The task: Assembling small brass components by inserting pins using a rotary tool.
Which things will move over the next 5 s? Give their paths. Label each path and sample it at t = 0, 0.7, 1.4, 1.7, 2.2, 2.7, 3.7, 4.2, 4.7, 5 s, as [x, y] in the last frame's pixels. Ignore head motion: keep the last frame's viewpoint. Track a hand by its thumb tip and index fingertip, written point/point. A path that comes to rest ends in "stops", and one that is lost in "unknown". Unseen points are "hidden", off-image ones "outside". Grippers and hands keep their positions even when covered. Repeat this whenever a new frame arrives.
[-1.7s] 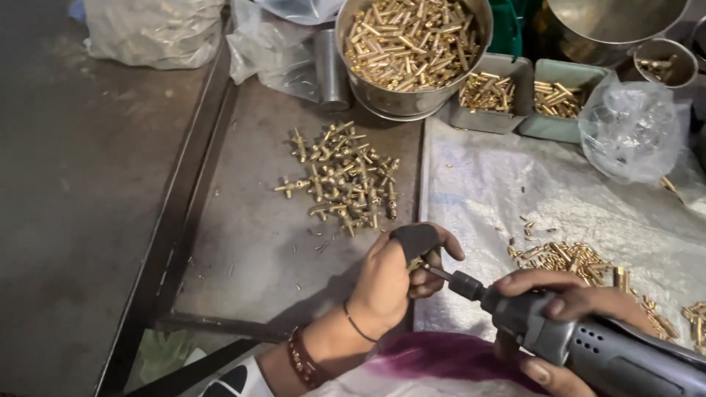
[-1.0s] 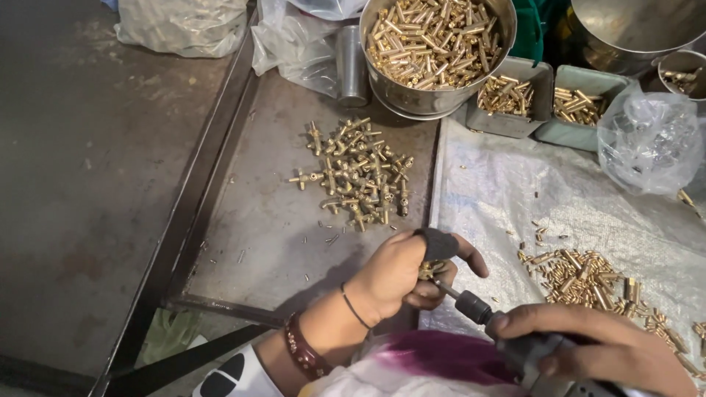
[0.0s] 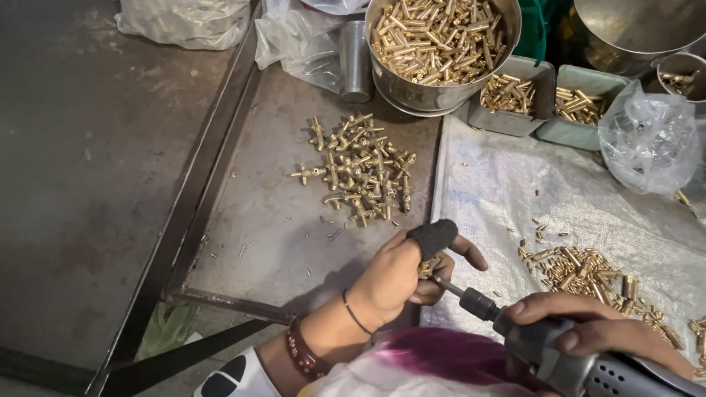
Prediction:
grey electric rotary tool: [585, 366] [608, 318] [603, 344] [575, 384] [567, 385] [562, 364] [560, 332] [567, 334] [582, 303] [577, 309]
cross-shaped brass fitting: [428, 268] [439, 266] [435, 260] [429, 266] [431, 270] [267, 206] [19, 111] stops
cross-shaped brass fitting: [307, 173] [307, 173] [307, 173] [307, 173] [307, 173] [339, 200] [409, 259] [409, 256] [421, 263] [421, 272]
left hand: [442, 227]/[476, 267] [437, 245]/[464, 240] [435, 228]/[467, 235] [442, 236]/[470, 259] [444, 244]/[471, 262] [314, 211]/[310, 206] [415, 230]/[426, 251] [412, 219]/[433, 245] [413, 244]/[437, 240] [414, 249]/[440, 244]
right hand: [583, 367]/[559, 339] [568, 345]/[571, 290] [540, 356]/[568, 305] [553, 380]/[537, 364] [550, 393]/[534, 385] [510, 378]/[532, 342] [498, 344]/[529, 297] [509, 351]/[535, 300] [549, 321]/[546, 266] [539, 331]/[539, 275]

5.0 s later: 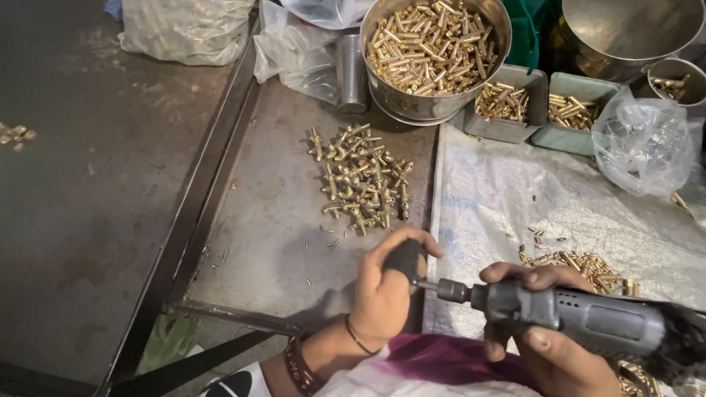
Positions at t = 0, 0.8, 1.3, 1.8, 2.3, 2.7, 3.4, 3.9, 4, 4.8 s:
grey electric rotary tool: [568, 312] [506, 352] [545, 317] [552, 317] [567, 310] [559, 313] [524, 338] [558, 316] [552, 321] [560, 337]
cross-shaped brass fitting: [415, 281] [189, 138] [30, 36] [30, 36] [30, 36] [30, 36] hidden hidden hidden hidden
cross-shaped brass fitting: [317, 143] [318, 145] [374, 236] [404, 257] [411, 265] [410, 271] hidden hidden hidden hidden
cross-shaped brass fitting: hidden hidden [320, 175] [320, 175] [320, 175] [320, 175] [297, 167] [427, 252] [422, 253] [419, 261]
left hand: [408, 258]/[433, 253] [314, 159]/[307, 137] [371, 227]/[381, 226] [405, 225]/[428, 251] [410, 252]/[437, 244] [412, 245]/[435, 253] [304, 184]/[307, 165] [427, 226]/[439, 250] [422, 223]/[436, 247] [423, 228]/[444, 247]
right hand: [532, 336]/[531, 280] [501, 358]/[480, 336] [496, 336]/[515, 289] [512, 336]/[526, 284] [534, 336]/[533, 279] [525, 335]/[525, 279] [475, 353]/[490, 310] [516, 339]/[532, 283] [513, 341]/[526, 288] [513, 355]/[537, 303]

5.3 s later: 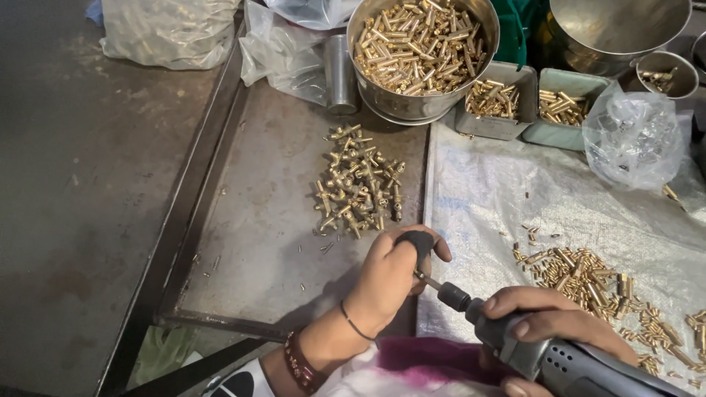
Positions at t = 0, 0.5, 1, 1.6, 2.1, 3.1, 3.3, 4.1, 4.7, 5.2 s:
grey electric rotary tool: [552, 360] [555, 339] [504, 344] [550, 320] [554, 333] [541, 373] [536, 378] [528, 382] [513, 365] [544, 341]
cross-shaped brass fitting: [417, 272] [217, 205] [9, 134] hidden hidden hidden hidden hidden hidden hidden
cross-shaped brass fitting: [323, 197] [323, 197] [324, 198] [411, 263] [409, 263] [405, 272] [406, 273] [413, 283] outside hidden
cross-shaped brass fitting: [333, 217] [333, 217] [333, 217] [333, 217] [333, 217] [333, 217] [333, 217] [333, 217] [331, 214] [400, 267]
left hand: [424, 239]/[444, 259] [212, 190]/[213, 172] [320, 208]/[320, 188] [416, 236]/[431, 255] [408, 226]/[436, 255] [418, 236]/[443, 266] [420, 239]/[444, 269] [424, 250]/[446, 273] [331, 233]/[331, 207] [406, 239]/[411, 254]
right hand: [497, 369]/[513, 328] [508, 351]/[526, 308] [462, 365]/[473, 321] [508, 343]/[527, 285] [509, 357]/[527, 297] [528, 363]/[525, 350] [534, 371]/[532, 365] [522, 380]/[519, 377] [502, 368]/[493, 337] [495, 358]/[513, 308]

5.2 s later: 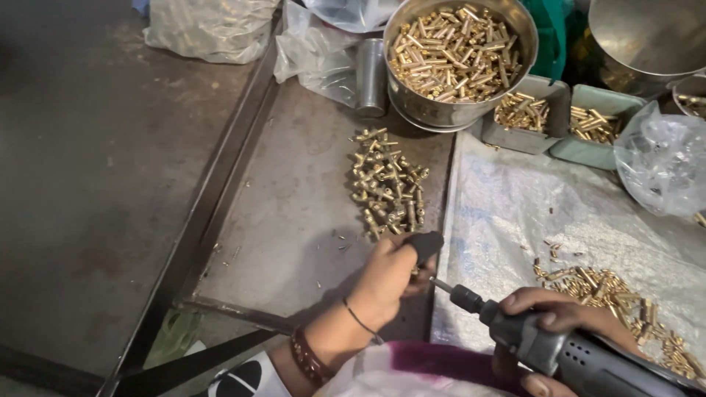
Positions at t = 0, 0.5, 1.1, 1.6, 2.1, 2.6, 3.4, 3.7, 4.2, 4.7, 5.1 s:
grey electric rotary tool: [568, 353] [574, 362] [536, 391] [539, 379] [535, 387] [559, 365] [584, 360] [589, 312] [578, 306] [587, 317] [584, 349]
cross-shaped brass fitting: [417, 269] [426, 273] [430, 287] hidden hidden hidden hidden hidden hidden hidden hidden
cross-shaped brass fitting: [372, 224] [372, 224] [372, 224] [372, 224] [372, 221] [411, 251] [422, 267] [423, 274] [434, 282] [421, 280] [418, 279]
left hand: [427, 241]/[431, 256] [434, 238]/[452, 272] [442, 262]/[458, 286] [325, 231]/[332, 229] [357, 248]/[374, 234] [405, 232]/[415, 230] [423, 231]/[441, 255] [424, 239]/[449, 261] [424, 266]/[450, 255] [418, 256]/[445, 260] [421, 246]/[448, 258]
right hand: [514, 367]/[537, 317] [523, 375]/[548, 325] [518, 394]/[524, 387] [520, 377]/[515, 353] [511, 390]/[507, 356] [508, 379]/[533, 331] [538, 372]/[561, 316] [568, 329]/[552, 282] [574, 304]/[543, 272] [572, 335]/[550, 285] [542, 370]/[553, 309]

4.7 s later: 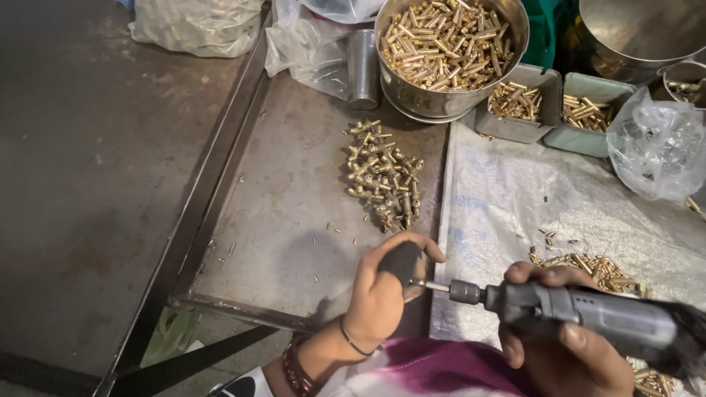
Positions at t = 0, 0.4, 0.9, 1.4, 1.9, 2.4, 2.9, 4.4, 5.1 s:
grey electric rotary tool: [579, 312] [576, 344] [565, 364] [509, 378] [523, 380] [585, 362] [558, 380] [510, 366] [534, 336]
cross-shaped brass fitting: hidden hidden hidden hidden hidden hidden hidden [364, 200] [404, 277]
left hand: [409, 255]/[436, 259] [412, 245]/[439, 257] [414, 250]/[440, 256] [429, 258]/[445, 283] [434, 255]/[449, 284] [428, 253]/[455, 274] [430, 262]/[457, 281] [357, 215]/[360, 192] [408, 248]/[420, 264]
right hand: [565, 331]/[542, 281] [535, 368]/[545, 306] [526, 372]/[540, 330] outside/[501, 381] outside/[522, 377] [589, 357]/[555, 333] [557, 372]/[541, 358] [518, 363]/[488, 347] [493, 355]/[508, 305]

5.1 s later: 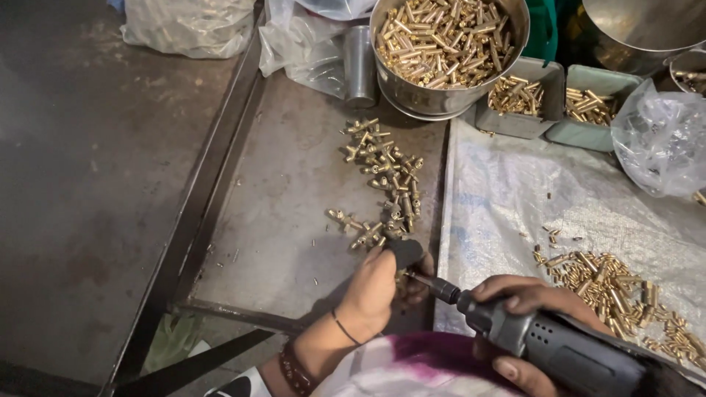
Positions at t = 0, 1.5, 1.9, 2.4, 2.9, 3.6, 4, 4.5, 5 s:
grey electric rotary tool: [535, 336] [477, 380] [488, 383] [508, 370] [511, 366] [530, 351] [505, 371] [475, 376] [480, 368]
cross-shaped brass fitting: [403, 276] [398, 282] [397, 284] [199, 205] outside stops
cross-shaped brass fitting: [345, 219] [345, 219] [345, 219] [345, 219] [350, 218] [399, 271] [400, 272] [404, 287] [394, 281]
left hand: [408, 246]/[421, 262] [430, 271]/[438, 294] [427, 270]/[438, 295] [238, 194]/[245, 179] [350, 232]/[362, 216] [402, 237]/[416, 261] [400, 244]/[421, 264] [413, 258]/[429, 279] [387, 253]/[394, 272]
right hand: [493, 355]/[508, 304] outside/[462, 396] outside/[464, 394] [499, 376]/[483, 355] [493, 372]/[486, 345] [485, 368]/[501, 319] [498, 371]/[485, 357] outside/[452, 374] [491, 390]/[469, 371]

